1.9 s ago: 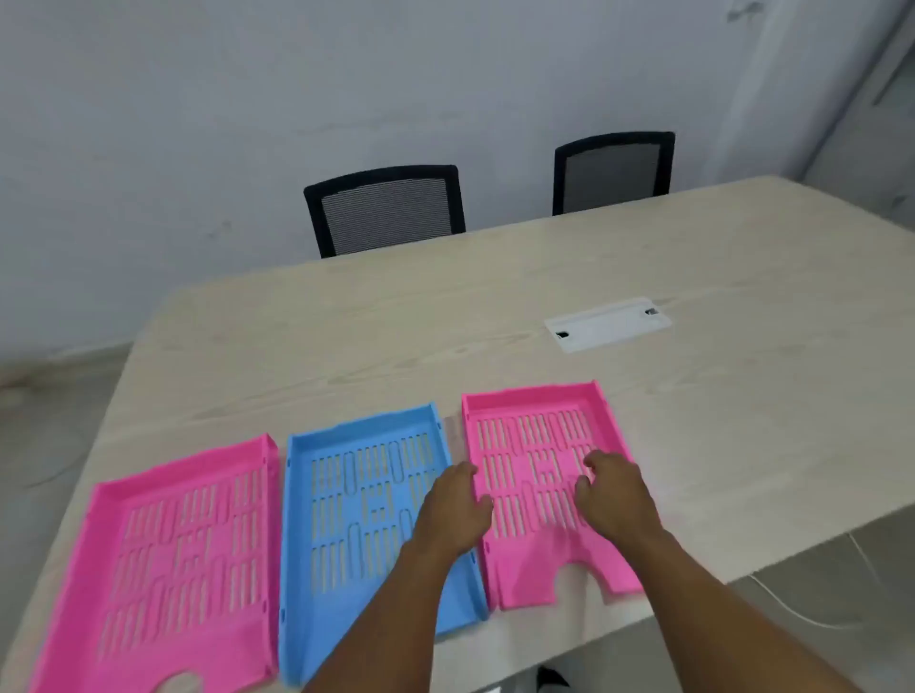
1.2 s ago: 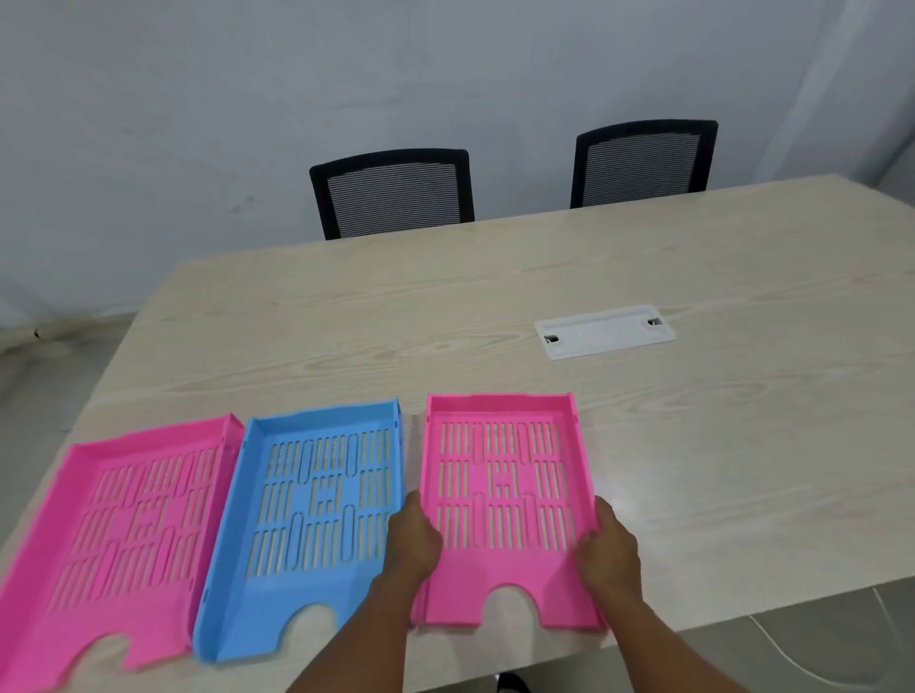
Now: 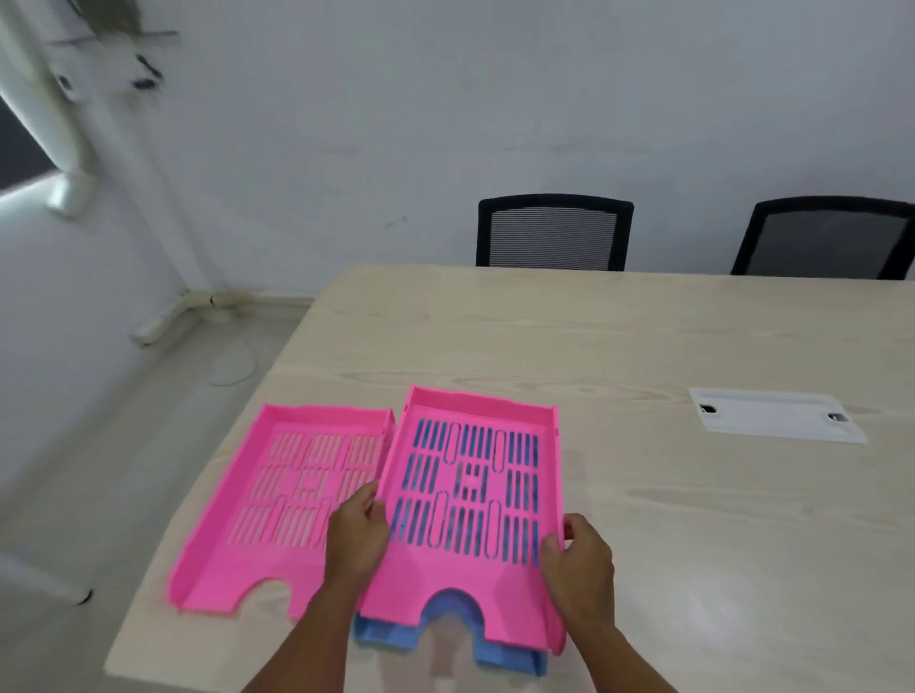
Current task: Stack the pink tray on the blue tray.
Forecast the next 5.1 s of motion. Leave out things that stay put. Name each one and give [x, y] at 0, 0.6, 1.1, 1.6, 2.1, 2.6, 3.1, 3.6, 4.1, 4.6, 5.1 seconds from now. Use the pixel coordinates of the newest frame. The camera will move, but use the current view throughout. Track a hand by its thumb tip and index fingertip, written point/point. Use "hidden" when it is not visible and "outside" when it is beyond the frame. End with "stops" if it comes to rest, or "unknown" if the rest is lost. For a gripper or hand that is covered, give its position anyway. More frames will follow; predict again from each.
pink plastic tray: [469, 500] [459, 504] [463, 505] [492, 498] [509, 494] [516, 473] stops
blue plastic tray: [463, 536] [463, 536] [463, 536] [491, 524] [507, 520] [516, 491] stops
left hand: [376, 501]/[381, 483] [370, 510]/[369, 489] [373, 514]/[374, 495] [410, 517]/[404, 500] [429, 512]/[428, 505] [437, 490]/[446, 485] [438, 476]/[449, 470] [441, 483]/[446, 466] [436, 472]/[429, 453] [341, 481]/[338, 465] [244, 518]/[242, 497]
right hand: [555, 539]/[548, 536] [543, 537]/[536, 534] [544, 534]/[542, 531] [573, 525]/[564, 520] [600, 544]/[580, 545] [605, 519]/[586, 520] [601, 507]/[584, 514] [606, 508]/[594, 508] [588, 493]/[585, 467] [467, 471]/[464, 458] [363, 508]/[379, 481]

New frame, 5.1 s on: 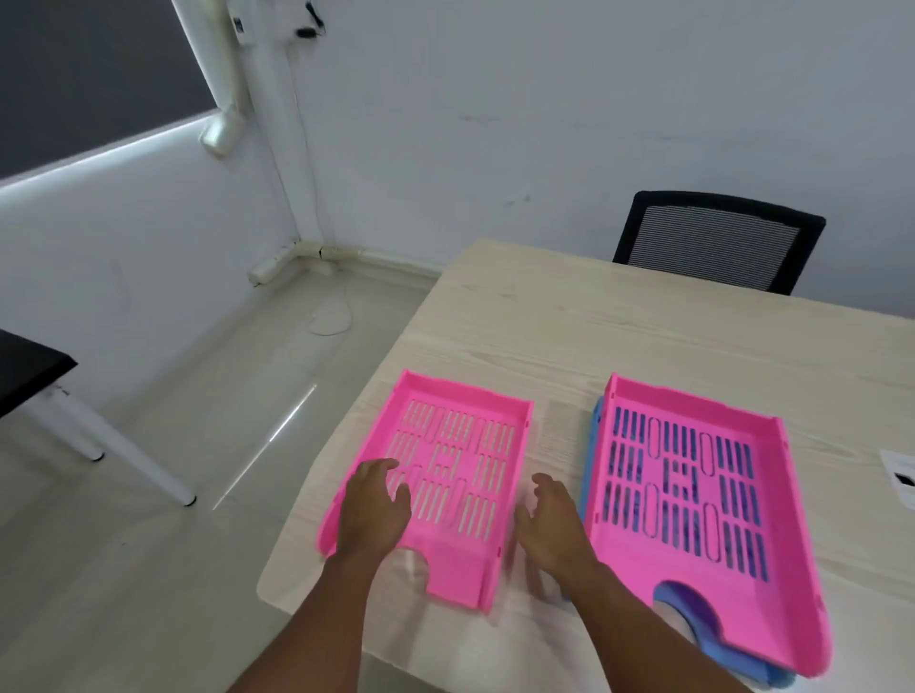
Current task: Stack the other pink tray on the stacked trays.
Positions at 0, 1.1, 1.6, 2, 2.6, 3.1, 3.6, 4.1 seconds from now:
pink plastic tray: [440, 476] [467, 459] [585, 421] [697, 460] [699, 488] stops
left hand: [404, 485]/[400, 464] [374, 476]/[393, 480] [489, 433]/[500, 415] [600, 454]/[615, 443] [612, 479]/[625, 467] [624, 478]/[631, 466] [622, 477]/[623, 466] [614, 479]/[617, 481]
right hand: [520, 505]/[531, 478] [555, 484]/[550, 502] [696, 479]/[684, 475] [834, 545]/[815, 528] [841, 570]/[819, 558] [858, 569]/[836, 557] [853, 566]/[832, 543] [859, 559]/[836, 550]

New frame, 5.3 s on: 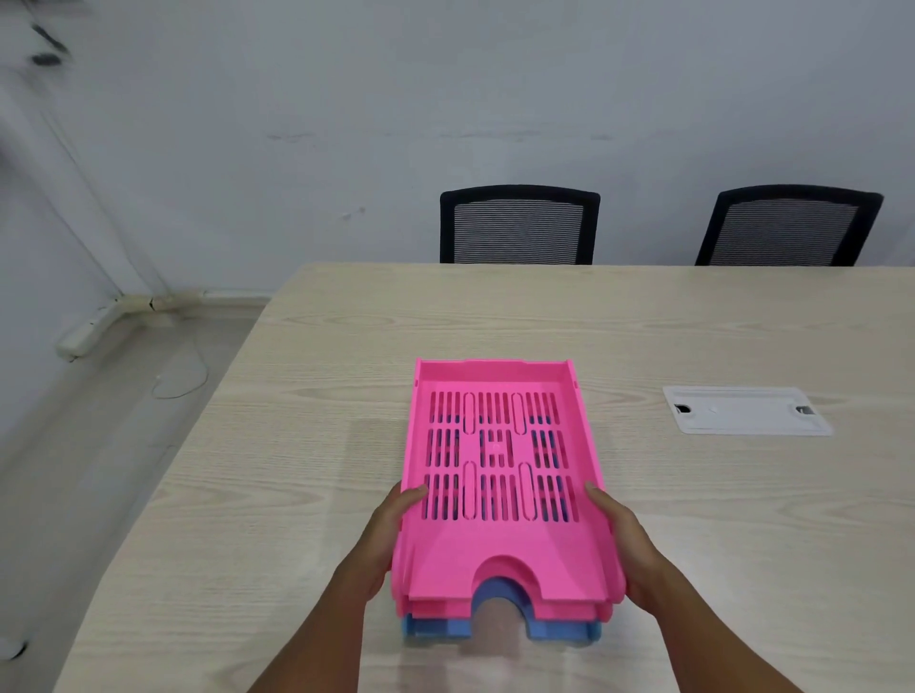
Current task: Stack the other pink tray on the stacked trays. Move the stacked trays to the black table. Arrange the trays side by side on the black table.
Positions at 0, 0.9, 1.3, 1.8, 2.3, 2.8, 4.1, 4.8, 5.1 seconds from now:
pink plastic tray: [499, 486] [270, 609] outside outside outside outside outside outside outside
blue plastic tray: [499, 510] [297, 620] outside outside outside outside outside outside outside
pink plastic tray: [497, 467] [272, 572] outside outside outside outside outside outside outside
left hand: [429, 490]/[437, 487] outside/[187, 685] outside outside unknown
right hand: [584, 485]/[553, 496] [361, 550]/[347, 556] [32, 688]/[52, 683] outside outside outside outside outside outside

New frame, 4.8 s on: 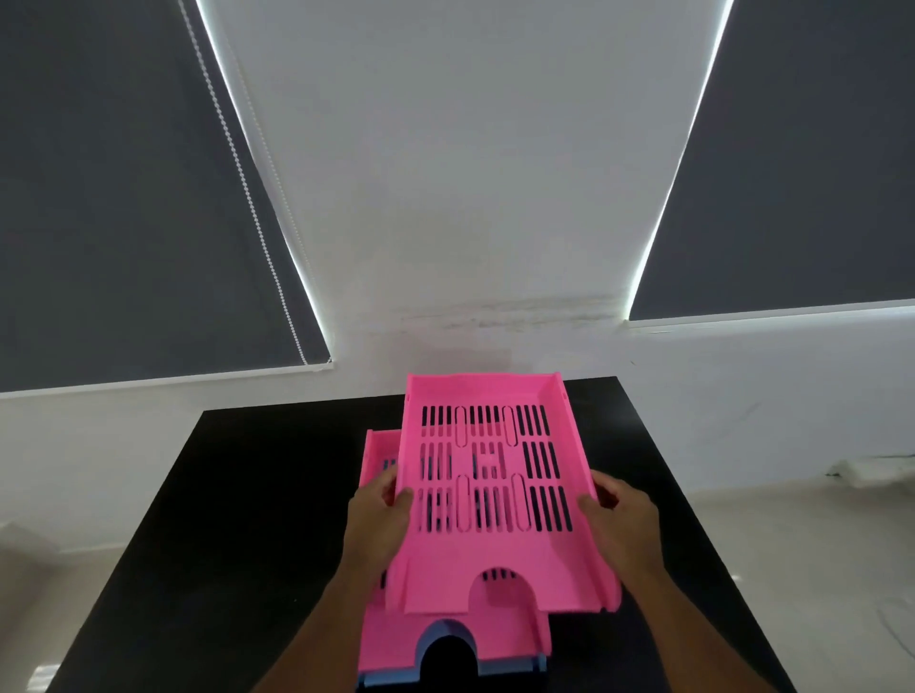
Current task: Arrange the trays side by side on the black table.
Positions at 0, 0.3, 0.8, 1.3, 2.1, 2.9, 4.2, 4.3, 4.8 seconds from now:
pink plastic tray: [443, 536] [443, 536] [443, 536] [443, 536] [443, 536] [420, 510] [259, 560] stops
pink plastic tray: [490, 479] [572, 480] [638, 508] [619, 532] stops
left hand: [410, 491]/[424, 473] [499, 488]/[506, 460] [578, 525]/[578, 499] [566, 562]/[549, 523] [529, 499]/[524, 472] [329, 540]/[342, 538] [149, 603]/[169, 596] [156, 600]/[173, 592] [227, 568]/[228, 540]
right hand: [581, 502]/[583, 472] [677, 503]/[673, 477] [753, 523]/[742, 503] [720, 541]/[708, 528] [658, 513]/[655, 506] [498, 515]/[499, 499] [323, 573]/[330, 540] [327, 571]/[327, 551] [381, 539]/[380, 528]

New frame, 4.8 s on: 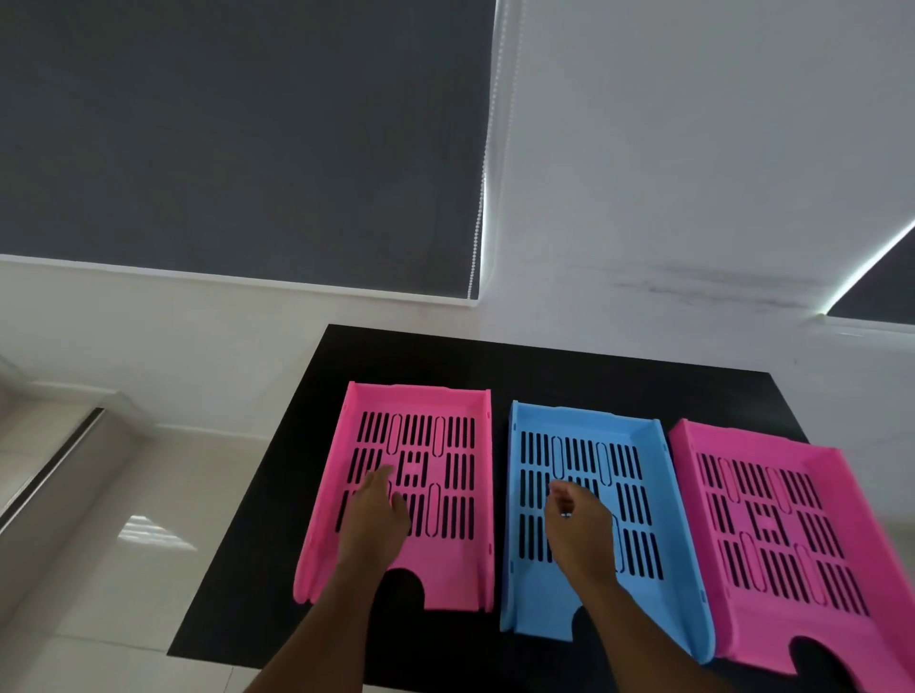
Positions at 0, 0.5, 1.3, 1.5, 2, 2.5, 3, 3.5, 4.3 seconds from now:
pink plastic tray: [409, 484] [409, 484] [417, 486] [424, 487] [430, 487] [435, 471] [438, 419] [440, 410] [439, 410]
blue plastic tray: [589, 512] [589, 512] [589, 512] [589, 512] [590, 513] [589, 493] [578, 438] [576, 425] [577, 425]
pink plastic tray: [776, 542] [776, 542] [758, 542] [761, 541] [760, 542] [749, 514] [721, 457] [715, 441] [719, 441]
left hand: [395, 493]/[391, 464] [538, 509]/[505, 473] [522, 535]/[491, 496] [520, 537]/[502, 506] [528, 540]/[513, 517] [531, 515]/[515, 479] [522, 447]/[509, 421] [519, 435]/[507, 408] [521, 434]/[507, 409]
right hand: [553, 498]/[548, 486] [684, 533]/[709, 516] [694, 568]/[693, 577] [694, 569]/[699, 581] [688, 570]/[689, 561] [688, 543]/[686, 544] [664, 473]/[663, 476] [657, 457]/[656, 460] [658, 458]/[659, 472]

